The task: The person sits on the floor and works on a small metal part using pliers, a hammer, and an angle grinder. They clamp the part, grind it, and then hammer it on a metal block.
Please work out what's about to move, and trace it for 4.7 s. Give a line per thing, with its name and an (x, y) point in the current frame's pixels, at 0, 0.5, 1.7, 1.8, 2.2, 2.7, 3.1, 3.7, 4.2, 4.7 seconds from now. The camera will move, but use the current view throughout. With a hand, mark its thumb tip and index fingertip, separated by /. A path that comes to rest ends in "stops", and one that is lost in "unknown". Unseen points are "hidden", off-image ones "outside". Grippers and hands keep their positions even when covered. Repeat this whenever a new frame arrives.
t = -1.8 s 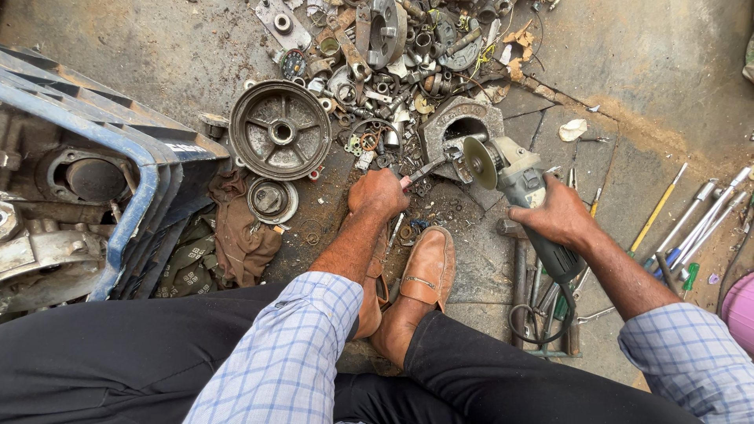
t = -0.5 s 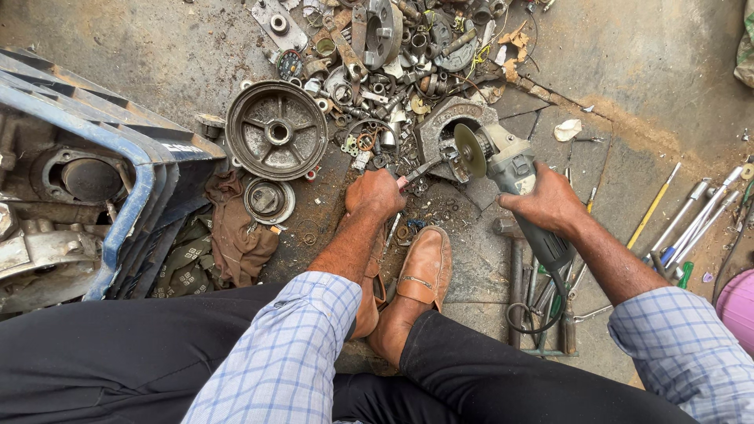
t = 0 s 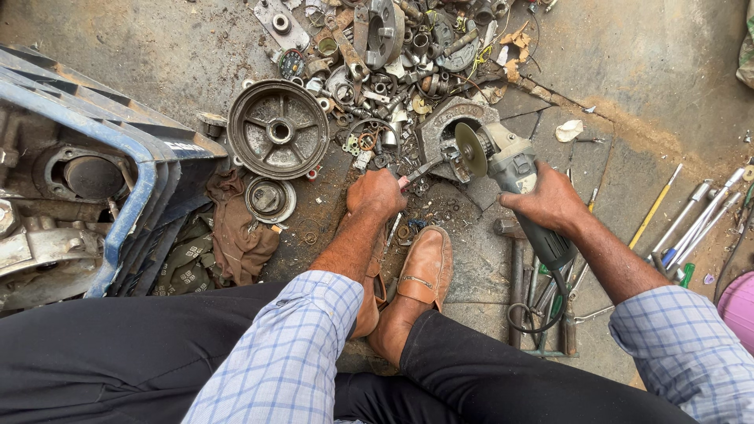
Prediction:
angle grinder: (522, 188) (522, 187) (522, 184) (522, 182) (520, 178) (526, 185) (576, 259) (615, 407) outside outside
red-handled pliers: (410, 178) (410, 178) (411, 178) (411, 177) (410, 178) (409, 175) (407, 178) (400, 178) (387, 166) (381, 162)
small metal part: (452, 154) (452, 154) (453, 155) (453, 154) (452, 152) (452, 152) (454, 152) (449, 149) (433, 139) (426, 131)
left hand: (402, 202)/(388, 197) (403, 199)/(387, 196) (402, 199)/(387, 195) (404, 196)/(387, 195) (404, 197)/(388, 196) (401, 200)/(388, 193) (401, 200)/(386, 192) (393, 200)/(381, 196) (405, 189)/(390, 173) (387, 187)/(357, 184)
right hand: (506, 201)/(531, 174) (505, 199)/(529, 176) (506, 193)/(526, 171) (505, 192)/(527, 169) (506, 189)/(524, 166) (512, 196)/(528, 172) (568, 258)/(578, 248) (604, 391)/(606, 391) outside outside

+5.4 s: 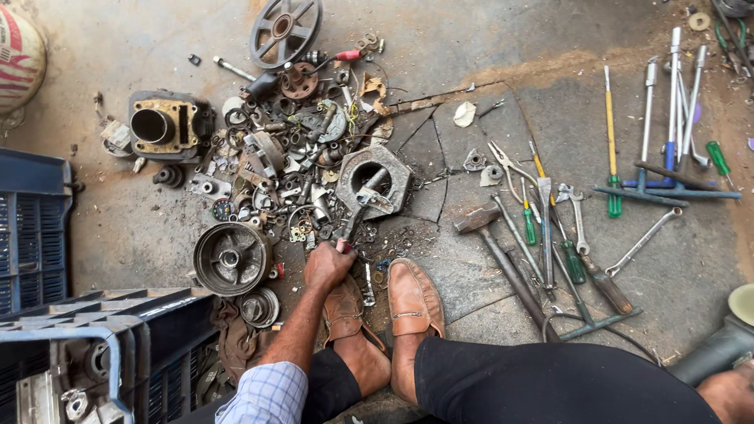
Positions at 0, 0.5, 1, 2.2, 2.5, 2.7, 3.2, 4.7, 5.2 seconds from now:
red-handled pliers: (346, 239) (344, 236) (329, 237) (350, 240) (352, 244) (348, 246) (349, 248) stops
steel chisel: (547, 232) (547, 232) (547, 232) (547, 232) (553, 237) (546, 236) (428, 204) (378, 189) (376, 191)
small metal part: (372, 196) (369, 187) (357, 193) (375, 197) (377, 198) (371, 201) (374, 203) (377, 206) (379, 208)
left hand: (352, 253)/(333, 259) (361, 254)/(338, 255) (345, 253)/(332, 248) (355, 257)/(341, 254) (359, 260)/(346, 256) (354, 261)/(341, 257) (354, 265)/(341, 259) (358, 271)/(342, 263) (360, 271)/(343, 263)
right hand: (687, 309)/(722, 337) (665, 335)/(733, 379) (712, 338)/(717, 351) (490, 270)/(509, 257) (539, 259)/(570, 253) (543, 258)/(565, 250) (449, 209)/(448, 195) (398, 188)/(392, 175) (394, 191)/(393, 177)

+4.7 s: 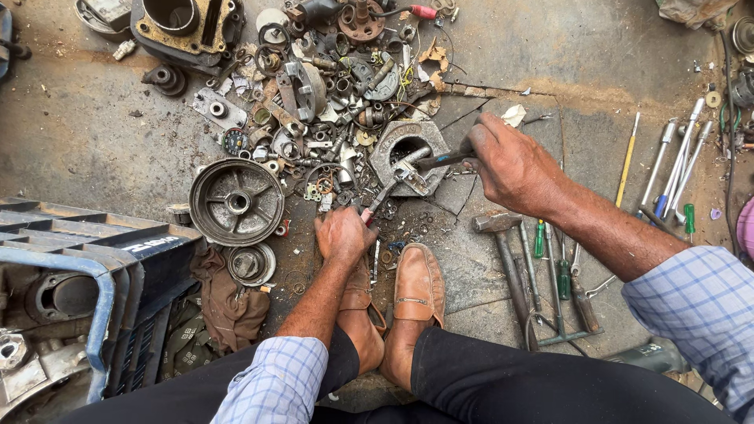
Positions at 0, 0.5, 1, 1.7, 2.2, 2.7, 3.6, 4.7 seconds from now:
steel chisel: (454, 157) (450, 159) (448, 159) (440, 156) (434, 158) (440, 149) (450, 135) (460, 134)
heavy hammer: (509, 263) (509, 263) (509, 263) (509, 263) (509, 263) (509, 263) (513, 260) (565, 204)
left hand: (373, 234)/(356, 222) (374, 234)/(356, 223) (374, 235)/(357, 222) (371, 231)/(358, 220) (382, 223)/(353, 202) (475, 161)/(477, 119) (484, 131)/(458, 152) (483, 136)/(466, 150)
right hand: (476, 161)/(477, 146) (471, 164)/(478, 149) (472, 166)/(478, 149) (467, 151)/(464, 145) (456, 152)/(454, 139) (428, 171)/(430, 92) (508, 278)/(531, 274) (544, 234)/(556, 208)

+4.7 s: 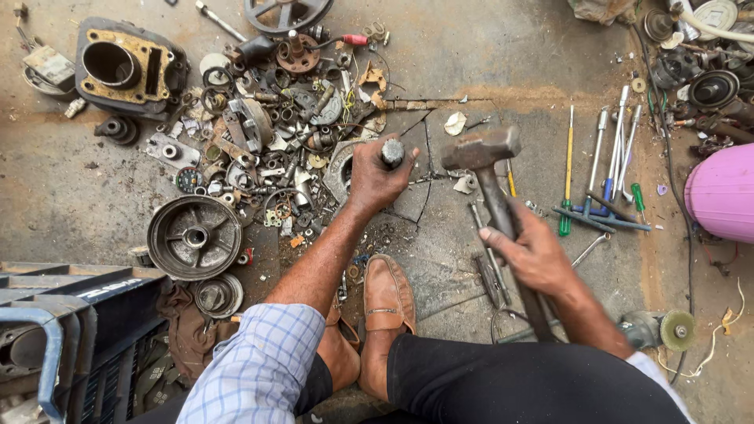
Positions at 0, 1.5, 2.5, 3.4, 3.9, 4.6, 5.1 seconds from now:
steel chisel: (391, 154) (390, 138) (384, 131) (336, 146) (374, 156) (374, 213) (378, 205)
heavy hammer: (498, 206) (461, 151) (514, 89) (487, 177) (481, 189) (550, 239) (462, 276)
left hand: (414, 153)/(401, 168) (405, 140)/(398, 146) (398, 137)/(392, 144) (367, 141)/(358, 155) (398, 158)/(381, 169) (394, 216)/(386, 213) (400, 214)/(389, 209)
right hand: (484, 237)/(494, 211) (456, 184)/(461, 124) (501, 129)/(517, 57) (487, 196)/(491, 161) (483, 208)/(486, 177) (524, 255)/(537, 205) (491, 287)/(475, 251)

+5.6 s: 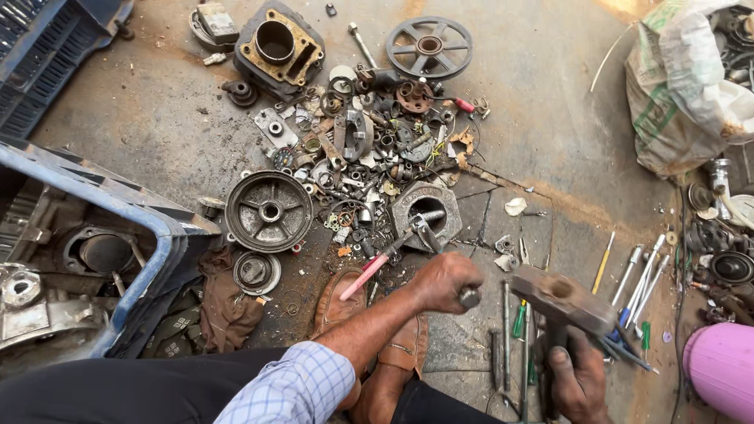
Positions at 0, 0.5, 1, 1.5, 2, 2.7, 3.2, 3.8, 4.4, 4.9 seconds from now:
steel chisel: (448, 265) (453, 258) (456, 256) (457, 252) (459, 251) (455, 251) (453, 264) (453, 284) (446, 274) (435, 268)
heavy hammer: (560, 327) (570, 319) (583, 325) (581, 323) (552, 311) (658, 386) (579, 330) (556, 333) (554, 387) (494, 360)
left hand: (471, 288)/(465, 287) (471, 293)/(468, 284) (475, 285)/(480, 275) (480, 279)/(483, 269) (486, 266)/(488, 261) (477, 272)/(477, 264) (480, 284)/(471, 286) (473, 321)/(466, 316) (472, 301)/(451, 300) (454, 298)/(446, 293)
right hand: (553, 343)/(546, 326) (562, 338)/(561, 307) (573, 343)/(579, 310) (573, 349)/(583, 308) (551, 330)/(558, 323) (576, 354)/(580, 338) (572, 341)/(560, 333) (554, 351)/(545, 341) (539, 381)/(549, 364) (502, 376)/(517, 343)

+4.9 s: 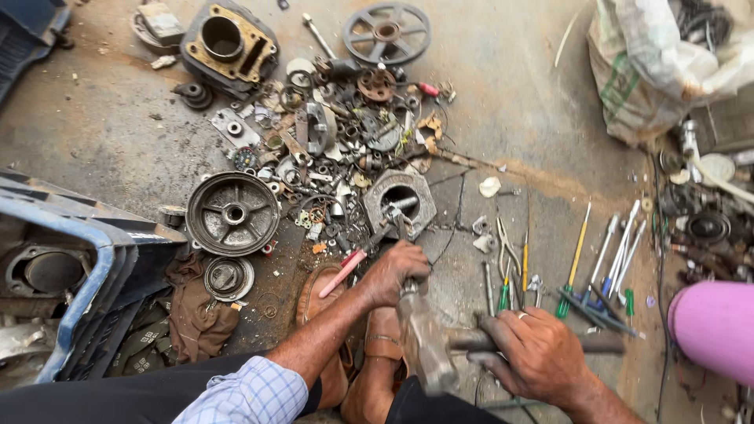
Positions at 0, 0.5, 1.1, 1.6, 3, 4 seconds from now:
steel chisel: (406, 259) (407, 261) (381, 226) (396, 188) (395, 186) (308, 262)
heavy hammer: (465, 342) (469, 395) (490, 346) (492, 309) (429, 257) (462, 306)
left hand: (427, 287)/(419, 283) (422, 284)/(412, 277) (407, 225)/(394, 236) (417, 187)/(410, 196) (407, 167)/(394, 168) (366, 277)/(362, 273)
right hand: (473, 357)/(486, 323) (476, 380)/(493, 352) (491, 356)/(501, 339) (491, 323)/(495, 328) (424, 256)/(426, 236) (443, 270)/(446, 267)

